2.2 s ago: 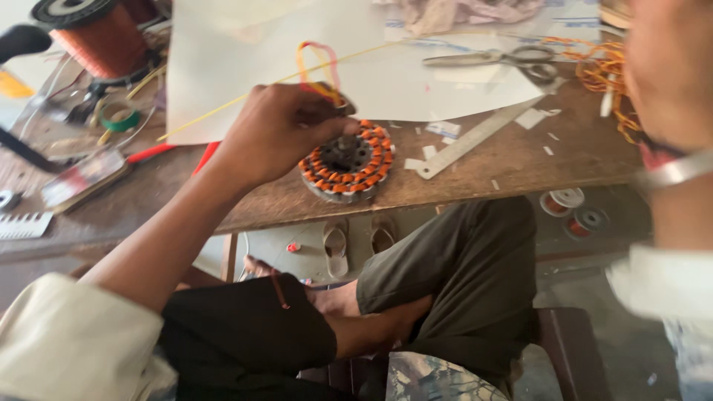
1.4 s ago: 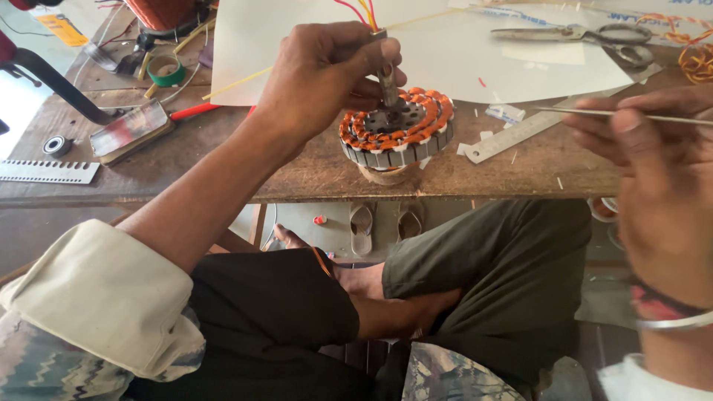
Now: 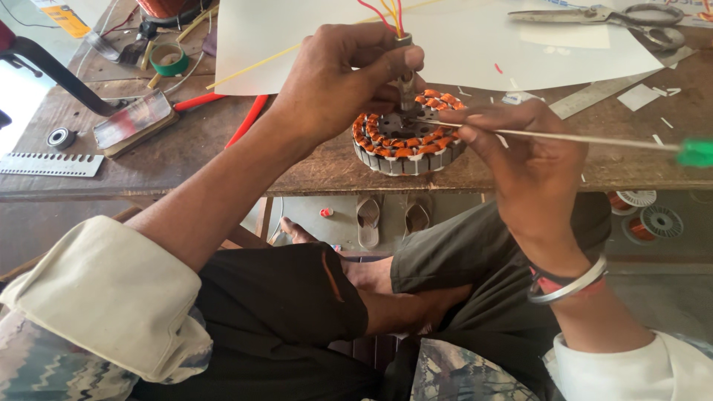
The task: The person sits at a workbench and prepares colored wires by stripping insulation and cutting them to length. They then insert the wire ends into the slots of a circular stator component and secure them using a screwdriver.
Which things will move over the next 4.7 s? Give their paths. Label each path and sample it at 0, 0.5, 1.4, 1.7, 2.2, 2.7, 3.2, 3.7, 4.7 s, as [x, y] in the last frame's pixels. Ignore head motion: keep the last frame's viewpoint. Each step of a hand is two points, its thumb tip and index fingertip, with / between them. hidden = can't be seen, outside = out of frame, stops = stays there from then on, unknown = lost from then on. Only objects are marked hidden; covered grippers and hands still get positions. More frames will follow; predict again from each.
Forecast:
round stator with orange coils and shaft: [409, 134] [406, 134] [395, 129] stops
green-handled screwdriver: [590, 139] [581, 99] [579, 71] [579, 65] stops
long yellow wire sleeve: [295, 47] [295, 47] [295, 47] [295, 47] [295, 47] [295, 47] [295, 47] [295, 47] outside
left hand: [417, 55]/[409, 65] [411, 57]/[408, 72] [407, 83]/[395, 74] [408, 87]/[393, 72] [403, 103]/[395, 83] [381, 199]/[403, 134] [374, 191]/[396, 134] [383, 188]/[400, 140] [228, 16]/[220, 8]
right hand: [466, 133]/[476, 130] [468, 122]/[480, 114] [580, 96]/[597, 82] [499, 113]/[513, 99] [407, 132]/[418, 124] [409, 136]/[415, 125] [408, 147]/[412, 142] [414, 153]/[415, 150] [698, 34]/[692, 10]

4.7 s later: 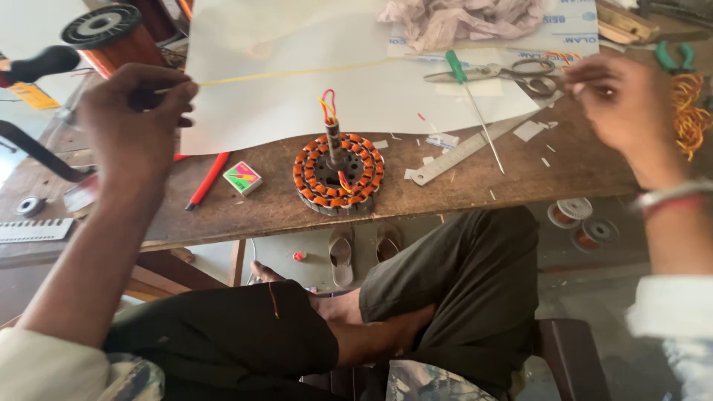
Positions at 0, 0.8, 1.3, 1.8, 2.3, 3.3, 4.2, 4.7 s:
large metal scissors: [498, 72] [522, 62] hidden hidden hidden [274, 165] [260, 179] [272, 182]
long yellow wire sleeve: [373, 63] [345, 77] outside [284, 32] [328, 35] [304, 34] [305, 75] [303, 38]
left hand: [190, 90]/[183, 84] [200, 103]/[188, 97] [187, 98]/[171, 103] [151, 97]/[114, 82] [156, 92]/[116, 82] [182, 119]/[132, 96] [210, 133]/[187, 129] [213, 128]/[205, 124]
right hand: [564, 81]/[555, 65] [506, 70]/[479, 16] [446, 133]/[437, 85] [480, 170]/[480, 137] [479, 214]/[482, 189] [283, 222]/[292, 222] [280, 243]/[285, 252] [291, 243]/[306, 262]

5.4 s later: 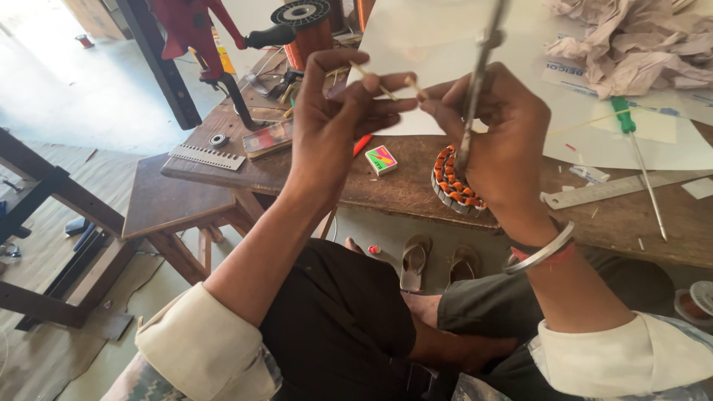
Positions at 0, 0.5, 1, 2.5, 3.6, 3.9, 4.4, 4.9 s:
large metal scissors: [486, 50] [443, 48] [418, 203] [399, 160] [401, 188] [481, 146] [358, 132] [453, 60]
long yellow wire sleeve: [579, 124] [579, 139] [523, 96] [511, 109] [463, 120] [463, 120] [481, 121] [542, 107]
bunch of short yellow sleeve pieces: [373, 81] [401, 90] [336, 76] [371, 97] [344, 86] [342, 181] [361, 186] [381, 141]
left hand: [371, 80]/[364, 54] [393, 87]/[393, 59] [350, 59]/[339, 60] [356, 91]/[340, 91] [330, 85]/[319, 79] [341, 162]/[347, 144] [363, 170]/[370, 159] [382, 120]/[388, 107]
right hand: [427, 106]/[447, 101] [411, 113]/[413, 99] [396, 235]/[385, 248] [398, 192]/[384, 228] [411, 241]/[399, 257] [449, 225]/[457, 222] [390, 161]/[391, 141] [402, 129]/[404, 122]

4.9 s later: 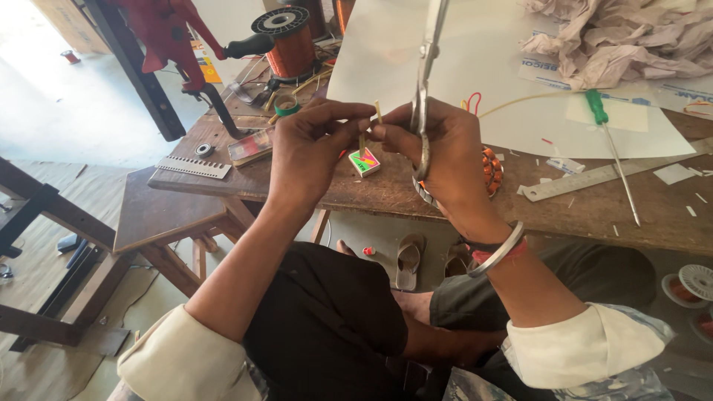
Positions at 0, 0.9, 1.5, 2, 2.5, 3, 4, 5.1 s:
large metal scissors: [427, 61] [445, 47] [472, 123] [454, 128] [458, 132] [460, 138] [464, 143] [424, 76]
long yellow wire sleeve: [507, 104] [523, 103] [493, 106] [493, 106] [493, 106] [493, 106] [493, 106] [495, 96]
bunch of short yellow sleeve pieces: [363, 143] [383, 114] [371, 119] [394, 116] [398, 121] [397, 123] [388, 131] [379, 118]
left hand: [363, 123]/[368, 109] [384, 120]/[388, 103] [379, 96]/[384, 82] [396, 115]/[402, 98] [399, 119]/[405, 107] [397, 121]/[405, 105] [394, 123]/[399, 108] [383, 103]/[381, 76]
right hand: [382, 130]/[384, 123] [400, 107]/[393, 108] [457, 193]/[496, 164] [446, 201]/[496, 179] [453, 205]/[494, 176] [455, 214]/[497, 188] [461, 212]/[511, 191] [403, 138]/[410, 111]

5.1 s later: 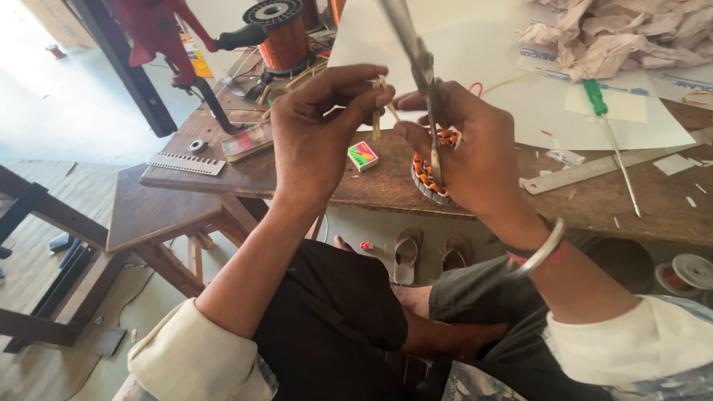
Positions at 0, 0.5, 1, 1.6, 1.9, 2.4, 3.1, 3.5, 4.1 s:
large metal scissors: [422, 67] [407, 60] [420, 191] [373, 199] [374, 204] [376, 220] [396, 102] [327, 105] [349, 97]
long yellow wire sleeve: [496, 87] [511, 93] [453, 114] [452, 131] [451, 128] [451, 129] [489, 121] [485, 116] [457, 108]
bunch of short yellow sleeve pieces: [377, 111] [375, 107] [303, 98] [337, 158] [333, 165] [336, 177] [329, 175] [334, 176] [337, 162]
left hand: [381, 96]/[378, 67] [368, 89]/[369, 64] [284, 90]/[274, 91] [309, 157]/[300, 160] [307, 162]/[299, 164] [312, 171]/[303, 175] [302, 166]/[292, 162] [307, 168]/[298, 157] [325, 165]/[317, 145]
right hand: [401, 131]/[408, 103] [389, 125]/[391, 111] [408, 252]/[395, 256] [367, 242]/[362, 253] [371, 253]/[376, 269] [371, 267]/[373, 275] [371, 151]/[382, 131] [368, 134]/[366, 126] [352, 167]/[351, 155]

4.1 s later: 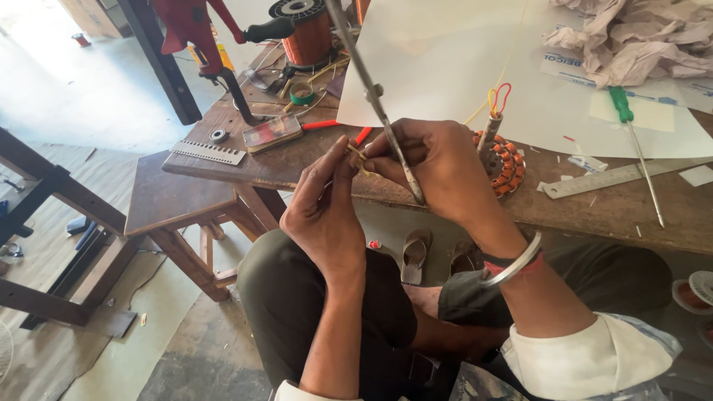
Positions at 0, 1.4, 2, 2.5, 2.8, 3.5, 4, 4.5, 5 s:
large metal scissors: [373, 92] [372, 195] [377, 205] [379, 213] [412, 233] outside outside [676, 153] [670, 148]
long yellow wire sleeve: [481, 108] [499, 134] [481, 132] [469, 122] stops
bunch of short yellow sleeve pieces: [358, 156] [336, 161] [339, 165] [343, 170] [337, 163] [579, 154] [543, 157] [466, 159] [400, 160]
left hand: [346, 159]/[339, 139] [312, 162]/[300, 162] [316, 163]/[303, 162] [321, 165]/[307, 165] [314, 158]/[299, 159] [605, 123]/[601, 114] [566, 124]/[571, 131] unknown
right hand: [372, 162]/[372, 151] [373, 249]/[362, 252] [372, 258]/[382, 266] [368, 263]/[377, 274] [398, 282]/[402, 282] outside [694, 183]/[703, 212] [645, 189]/[685, 194] [665, 174]/[685, 149]

